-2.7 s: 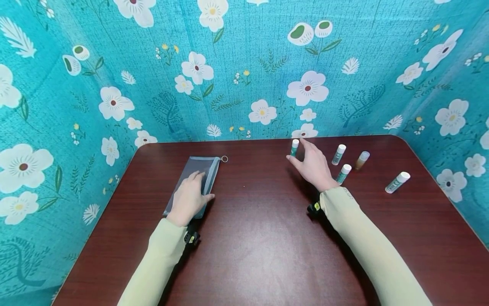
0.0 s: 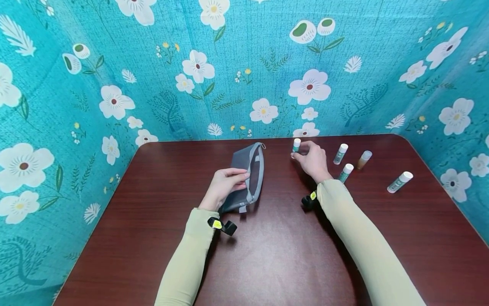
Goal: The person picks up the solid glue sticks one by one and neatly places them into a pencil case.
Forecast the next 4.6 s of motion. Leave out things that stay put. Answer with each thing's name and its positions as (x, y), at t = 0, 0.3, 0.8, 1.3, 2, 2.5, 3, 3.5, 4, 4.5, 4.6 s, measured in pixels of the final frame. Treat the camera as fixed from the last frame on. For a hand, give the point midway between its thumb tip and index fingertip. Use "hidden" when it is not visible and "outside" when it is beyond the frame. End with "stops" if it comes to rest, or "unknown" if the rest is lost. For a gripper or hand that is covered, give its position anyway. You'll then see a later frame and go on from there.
white and green glue stick: (296, 149) (296, 149) (295, 147) (294, 147) (291, 145) (289, 144) (285, 145) (279, 147) (274, 149) (271, 153) (270, 154)
right hand: (301, 150) (301, 150) (300, 149) (300, 148) (295, 146) (293, 145) (289, 146) (283, 149) (279, 151) (275, 155) (275, 156)

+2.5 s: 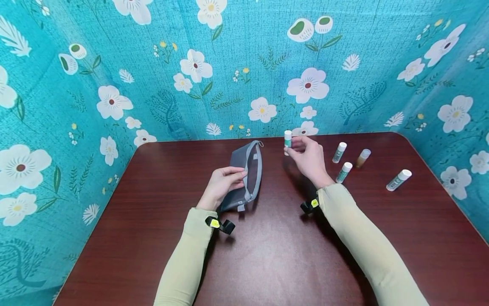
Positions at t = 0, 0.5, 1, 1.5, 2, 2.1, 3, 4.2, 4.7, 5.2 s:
white and green glue stick: (287, 143) (284, 144) (278, 146) (273, 148) (270, 152) (269, 153) (265, 160) (264, 169) (259, 177) hidden
right hand: (292, 144) (288, 145) (282, 148) (278, 150) (274, 154) (274, 155) (270, 161) (269, 169) (268, 171) (264, 172)

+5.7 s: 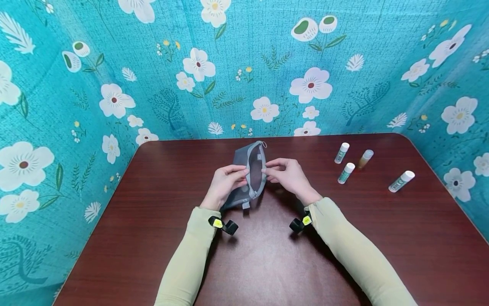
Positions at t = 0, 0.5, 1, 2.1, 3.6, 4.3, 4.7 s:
right hand: (268, 168) (276, 163) (284, 159) (307, 154) (344, 146) (352, 152) (352, 159)

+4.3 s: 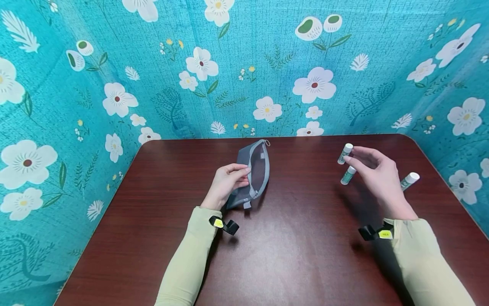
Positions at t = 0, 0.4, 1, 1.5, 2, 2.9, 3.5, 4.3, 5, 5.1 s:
white and green glue stick: (348, 175) (348, 175) (348, 175) (349, 174) (350, 174) (350, 172) (350, 170) (352, 166) stops
right hand: (356, 152) (355, 160) (353, 168) (351, 172) (352, 174) (353, 173) (354, 170) (357, 166) stops

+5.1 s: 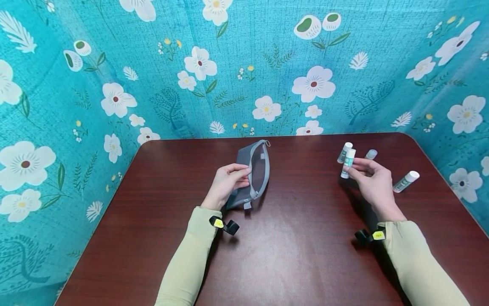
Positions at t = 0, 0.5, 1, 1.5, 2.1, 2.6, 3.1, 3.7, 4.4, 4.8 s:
white and green glue stick: (348, 163) (342, 161) (337, 160) (326, 158) (311, 159) (299, 164) (288, 165) (277, 164) (269, 168) (266, 173)
right hand: (354, 163) (349, 161) (343, 160) (332, 158) (317, 158) (304, 163) (293, 164) (283, 163) (274, 166) (271, 169)

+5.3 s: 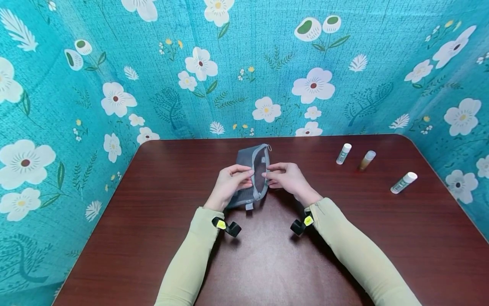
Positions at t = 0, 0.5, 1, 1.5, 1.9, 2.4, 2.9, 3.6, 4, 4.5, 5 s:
right hand: (269, 171) (270, 169) (274, 166) (278, 164) (284, 163) (292, 159) (302, 152) (319, 142) (328, 137) (341, 133) (352, 130)

